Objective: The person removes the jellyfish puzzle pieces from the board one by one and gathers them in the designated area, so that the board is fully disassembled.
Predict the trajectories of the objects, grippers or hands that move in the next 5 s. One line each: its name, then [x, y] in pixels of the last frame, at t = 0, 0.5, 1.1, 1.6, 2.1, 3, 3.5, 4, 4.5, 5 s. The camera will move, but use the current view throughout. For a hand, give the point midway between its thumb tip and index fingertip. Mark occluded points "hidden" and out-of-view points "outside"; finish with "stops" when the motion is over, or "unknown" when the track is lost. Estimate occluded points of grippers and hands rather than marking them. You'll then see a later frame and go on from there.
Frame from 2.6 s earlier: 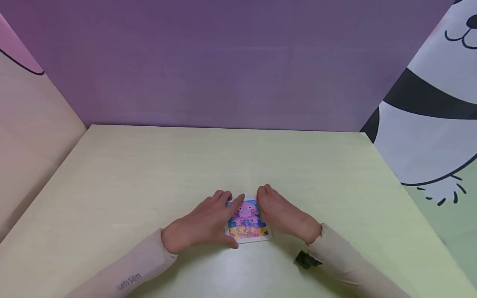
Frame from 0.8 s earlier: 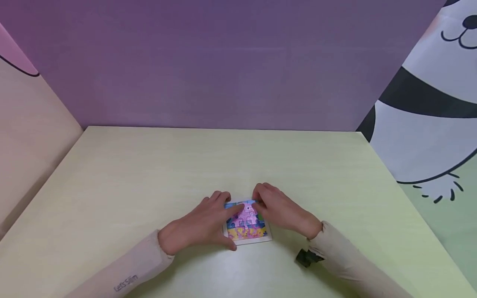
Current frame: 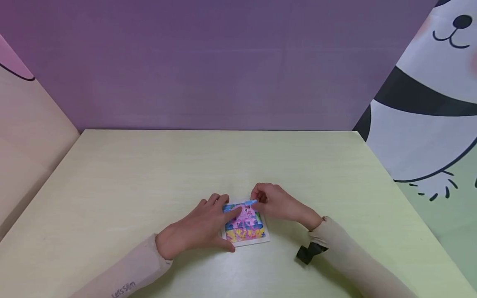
jellyfish puzzle board with white frame: [244, 222] [244, 222] [245, 222] [244, 220] [244, 222] [237, 215] stops
blue and pink corner puzzle piece: [251, 204] [251, 204] [258, 197] [264, 188] [285, 181] [321, 173] [326, 176] stops
left hand: [248, 227] [254, 235] [259, 241] [253, 231] [245, 235] [235, 228] [232, 226] stops
right hand: [262, 204] [262, 203] [268, 195] [274, 185] [294, 178] [327, 170] [331, 174] [330, 174] [315, 169] [285, 173]

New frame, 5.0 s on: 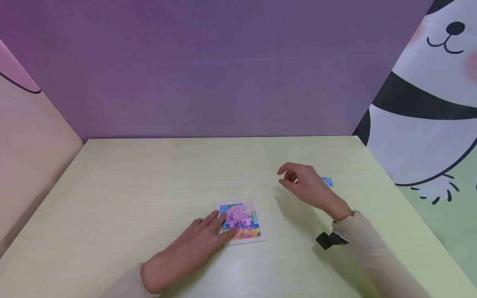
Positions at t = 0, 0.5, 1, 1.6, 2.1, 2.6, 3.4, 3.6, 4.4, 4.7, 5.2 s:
pink jellyfish head puzzle piece: [238, 209] [238, 209] [237, 208] [238, 208] [239, 208] [239, 204] [253, 189] [256, 186] [287, 172] [300, 169] [301, 180]
right hand: [286, 179] [253, 196] [251, 209] [252, 208] [252, 208] [251, 201] [265, 187] [267, 184] [298, 170] [311, 168] [311, 178]

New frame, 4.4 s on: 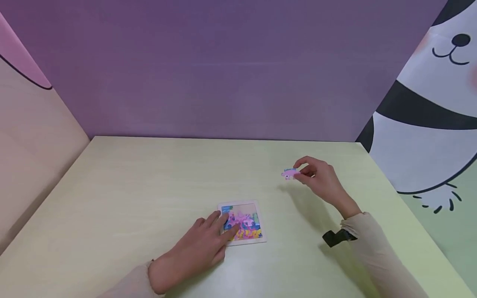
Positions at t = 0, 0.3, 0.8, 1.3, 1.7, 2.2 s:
pink jellyfish head puzzle piece: [290, 173] [303, 172] [303, 183] [302, 182] [303, 182] [298, 183]
right hand: [301, 172] [313, 170] [314, 181] stops

